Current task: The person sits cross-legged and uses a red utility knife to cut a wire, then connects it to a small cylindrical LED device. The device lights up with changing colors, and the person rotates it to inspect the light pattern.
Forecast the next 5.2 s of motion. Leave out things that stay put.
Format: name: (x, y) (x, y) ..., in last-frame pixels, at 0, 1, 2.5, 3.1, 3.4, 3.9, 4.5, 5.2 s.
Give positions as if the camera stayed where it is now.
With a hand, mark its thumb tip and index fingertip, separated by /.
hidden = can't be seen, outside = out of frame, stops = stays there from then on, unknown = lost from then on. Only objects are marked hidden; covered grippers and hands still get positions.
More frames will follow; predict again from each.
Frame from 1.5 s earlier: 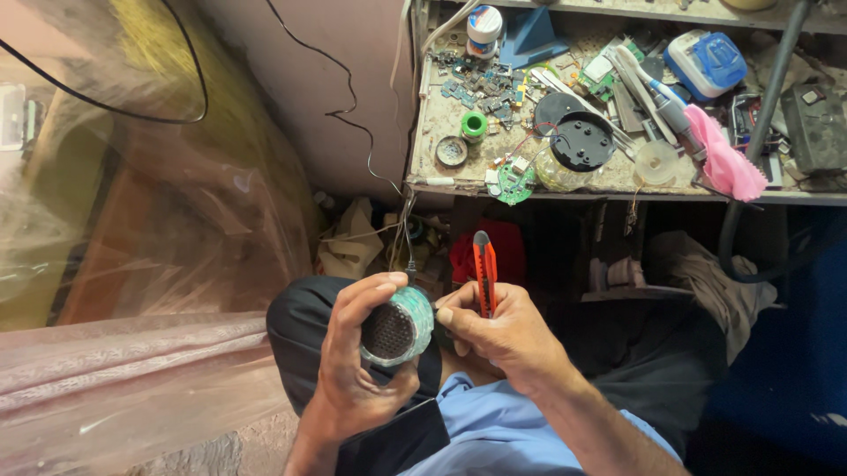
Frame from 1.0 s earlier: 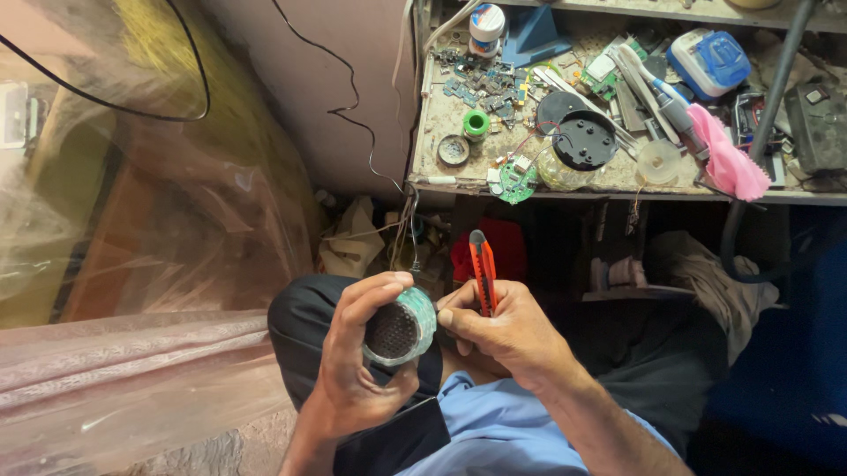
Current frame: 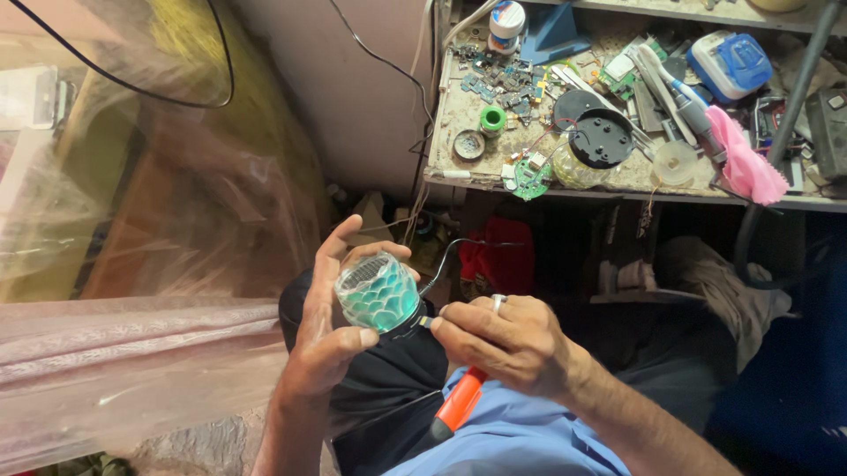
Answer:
small LED speaker with scale pattern: (379, 294) (381, 296) (397, 287) (469, 259) (468, 259) (452, 254) (357, 269) (349, 262)
red utility knife: (462, 397) (474, 383) (489, 297) (501, 207) (499, 203) (497, 234) (507, 278) (447, 303)
thin black charging cable: (426, 165) (412, 162) (373, 134) stops
left hand: (374, 329)/(359, 216) (374, 337)/(356, 218) (439, 310)/(326, 243) (456, 317)/(419, 299) (459, 311)/(435, 297) (468, 323)/(408, 268) (353, 306)/(315, 233) (317, 282)/(330, 217)
right hand: (443, 332)/(438, 318) (442, 338)/(432, 314) (442, 333)/(445, 268) (505, 250)/(455, 224) (512, 238)/(455, 217) (442, 279)/(466, 234) (451, 291)/(444, 276) (387, 312)/(399, 272)

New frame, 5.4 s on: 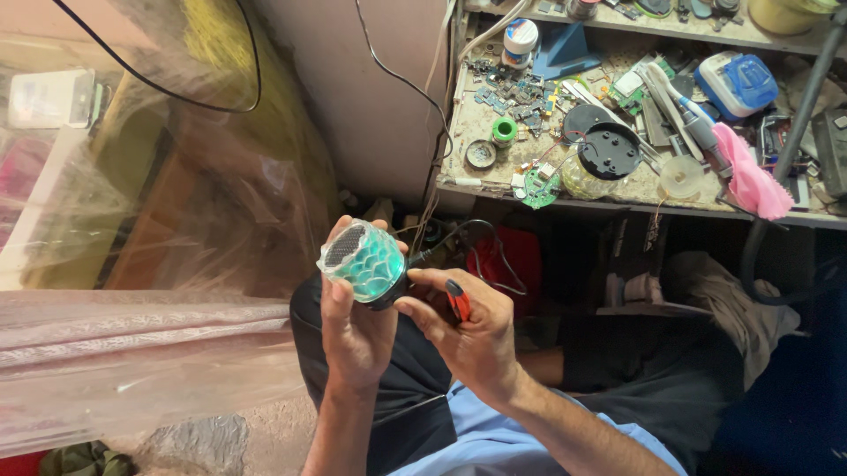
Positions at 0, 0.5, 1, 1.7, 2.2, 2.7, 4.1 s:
small LED speaker with scale pattern: (364, 263) (362, 248) (330, 214) (338, 204) (348, 210) (357, 213) (357, 217)
red utility knife: (458, 303) (471, 308) (578, 346) (620, 336) stops
left hand: (338, 286)/(350, 219) (337, 270)/(348, 207) (303, 233)/(326, 173) (315, 224)/(338, 172) (334, 234)/(344, 177) (355, 245)/(352, 180) (350, 248)/(351, 182)
right hand: (400, 308)/(412, 277) (415, 311)/(428, 271) (544, 351)/(542, 342) (585, 326)/(577, 326) (585, 327)/(578, 323) (584, 326)/(576, 329) (585, 327)/(577, 330)

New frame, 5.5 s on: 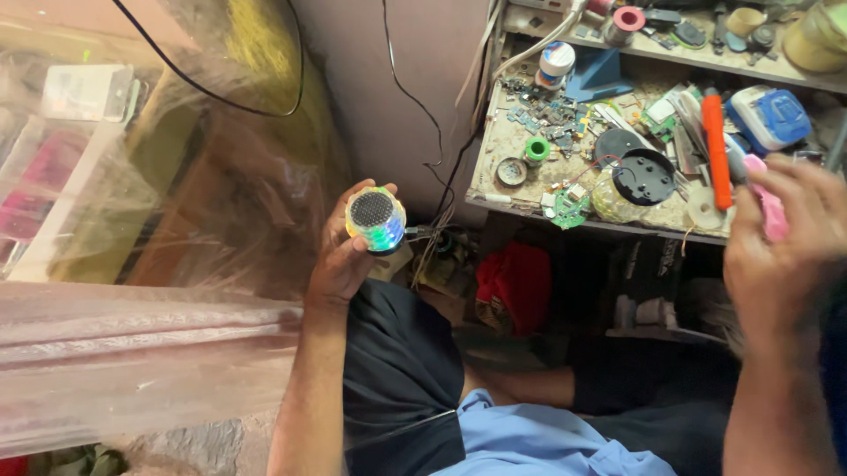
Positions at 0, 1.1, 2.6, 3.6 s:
black smartphone: hidden hidden (506, 396) (739, 148)
right hand: (749, 203)/(756, 189) (575, 332)/(578, 322) (530, 396)/(519, 380) (780, 165)/(750, 164)

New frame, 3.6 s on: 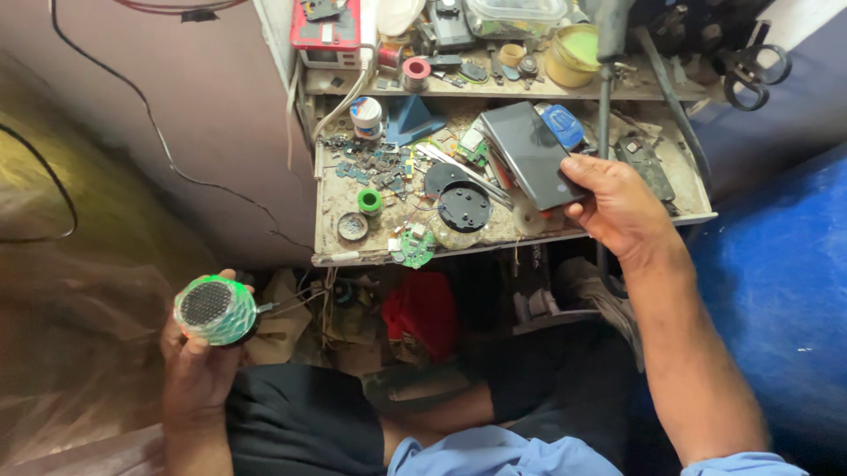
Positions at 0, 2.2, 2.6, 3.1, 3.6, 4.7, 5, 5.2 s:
small LED speaker with scale pattern: (216, 312) (221, 306) (218, 307) (229, 300) (248, 301) (270, 328) (275, 323) (269, 328)
left hand: (201, 334)/(209, 272) (201, 333)/(215, 270) (183, 350)/(212, 271) (181, 322)/(222, 268) (233, 332)/(233, 269) (261, 379)/(220, 313) (278, 371)/(222, 316) (269, 378)/(222, 316)
right hand: (570, 161)/(552, 164) (610, 382)/(616, 378) (475, 393)/(478, 400) (365, 379)/(372, 376) (279, 342)/(268, 287) (318, 348)/(307, 329) (326, 341)/(309, 328) (320, 348)/(308, 331)

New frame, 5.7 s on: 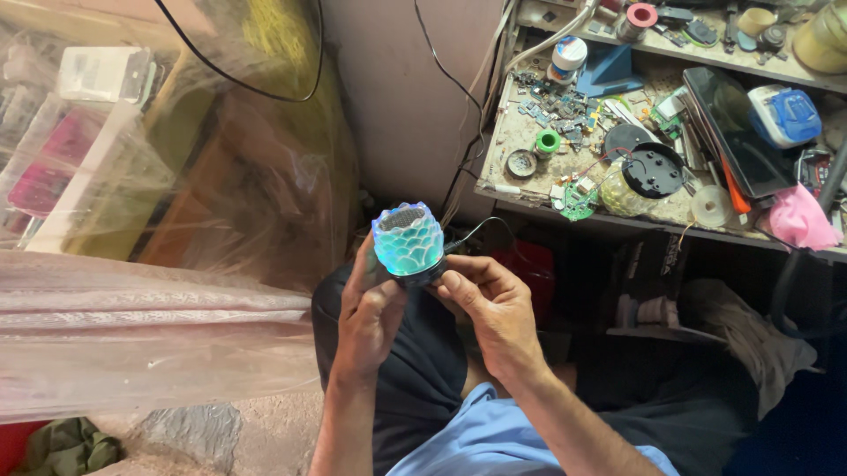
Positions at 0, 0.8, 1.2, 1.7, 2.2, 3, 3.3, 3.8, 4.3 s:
small LED speaker with scale pattern: (409, 245) (363, 265) (366, 262) (380, 276) (389, 281) (438, 262) (457, 259) (464, 260) (471, 264)
thin black charging cable: (479, 145) (460, 188) (450, 184) stops
left hand: (393, 286)/(387, 218) (317, 276)/(377, 231) (319, 261)/(380, 223) (341, 265)/(397, 230) (344, 270)/(406, 229) (435, 287)/(407, 225) (461, 308)/(403, 231) (465, 306)/(390, 251) (452, 305)/(388, 263)
right hand: (451, 278)/(446, 262) (398, 367)/(398, 338) (504, 417)/(489, 407) (421, 327)/(432, 279) (421, 326)/(428, 280) (455, 274)/(452, 222) (488, 249)/(458, 220) (487, 259)/(453, 220) (506, 259)/(448, 226)

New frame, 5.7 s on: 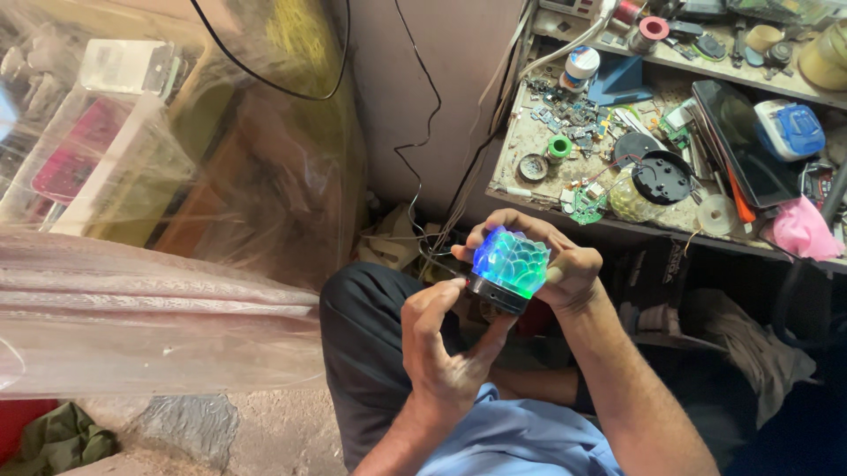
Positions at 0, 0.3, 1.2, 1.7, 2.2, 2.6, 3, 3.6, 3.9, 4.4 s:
small LED speaker with scale pattern: (508, 270) (502, 264) (395, 246) (393, 252) (410, 255) (434, 253) (437, 254) (454, 260) stops
left hand: (509, 313)/(457, 289) (510, 320)/(452, 275) (371, 283)/(408, 241) (361, 281)/(419, 244) (377, 284)/(425, 259) (410, 291)/(440, 253) (423, 295)/(443, 254) (424, 292)/(448, 258) (427, 304)/(448, 263) (419, 292)/(449, 249)
right hand: (560, 281)/(490, 227) (547, 279)/(487, 219) (592, 276)/(547, 209) (489, 278)/(474, 238) (435, 308)/(438, 210) (454, 302)/(446, 204) (455, 306)/(450, 211) (477, 299)/(468, 213) (474, 300)/(468, 217) (480, 307)/(468, 218)

